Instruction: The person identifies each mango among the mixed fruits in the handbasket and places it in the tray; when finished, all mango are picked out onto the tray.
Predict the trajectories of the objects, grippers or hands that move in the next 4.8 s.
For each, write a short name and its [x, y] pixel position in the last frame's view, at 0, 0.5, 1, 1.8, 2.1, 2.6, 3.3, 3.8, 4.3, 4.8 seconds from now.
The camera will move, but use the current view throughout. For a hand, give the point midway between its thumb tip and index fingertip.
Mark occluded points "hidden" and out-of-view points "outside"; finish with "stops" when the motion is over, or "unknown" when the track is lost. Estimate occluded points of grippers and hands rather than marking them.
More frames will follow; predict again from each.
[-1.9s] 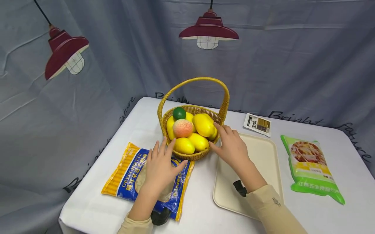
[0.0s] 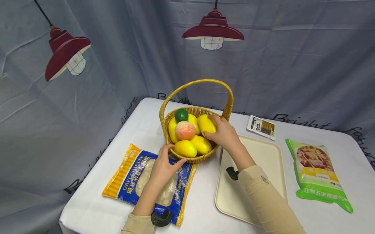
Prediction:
yellow mango: [207, 125] [223, 129] [240, 140] [235, 146] [233, 145] [233, 145] [234, 146] [237, 142] stops
right hand: [210, 124] [227, 127] [245, 137] [241, 140] [239, 140] [239, 140] [241, 139] [241, 125] [219, 118] [210, 120]

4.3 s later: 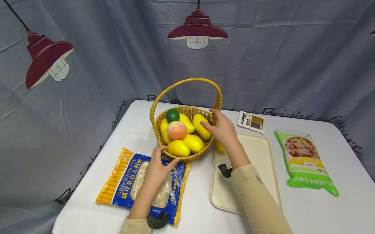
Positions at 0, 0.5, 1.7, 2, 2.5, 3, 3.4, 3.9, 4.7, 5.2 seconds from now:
yellow mango: [202, 127] [200, 125] [199, 122] [200, 120] [213, 121] [244, 131] [244, 143] stops
right hand: [209, 116] [201, 118] [201, 119] [202, 116] [218, 116] [250, 124] [251, 135] [249, 135] [252, 134] [241, 123]

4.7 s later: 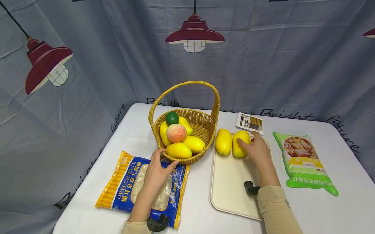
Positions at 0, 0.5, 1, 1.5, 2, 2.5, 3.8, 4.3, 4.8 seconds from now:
yellow mango: [179, 151] [179, 151] [179, 151] [179, 151] [178, 150] [178, 150] [237, 128] [265, 143] [261, 144]
right hand: [250, 135] [239, 124] [200, 136] [183, 147] [179, 150] [180, 150] [247, 128] [276, 140] [273, 142]

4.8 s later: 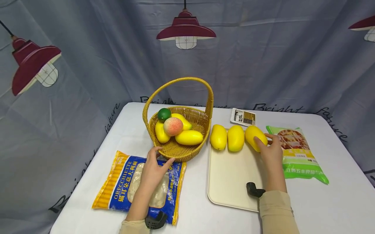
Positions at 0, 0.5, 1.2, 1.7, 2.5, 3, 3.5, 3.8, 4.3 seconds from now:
right hand: [267, 136] [265, 139] [264, 141] [265, 139] [249, 124] [210, 121] [194, 129] [190, 132] [187, 138]

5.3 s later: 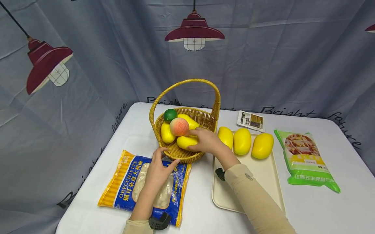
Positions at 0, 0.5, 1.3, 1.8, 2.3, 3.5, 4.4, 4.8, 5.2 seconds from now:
yellow mango: [189, 142] [189, 143] [213, 133] [228, 153] [230, 167] [225, 170] stops
right hand: [189, 142] [189, 142] [217, 133] [234, 150] [235, 161] [232, 160] [234, 160] [239, 159] [242, 149]

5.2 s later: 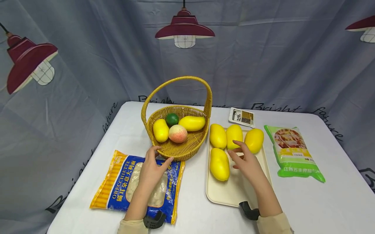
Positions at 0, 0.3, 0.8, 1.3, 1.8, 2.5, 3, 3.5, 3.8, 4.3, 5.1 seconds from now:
yellow mango: [192, 124] [192, 124] [192, 124] [190, 124] [189, 123] [184, 122] [181, 124] [180, 123] [181, 122] [183, 116] [209, 134]
right hand: [234, 145] [227, 135] [202, 117] [195, 117] [195, 119] [192, 117] [188, 116] [187, 114] [188, 114] [190, 107] [219, 126]

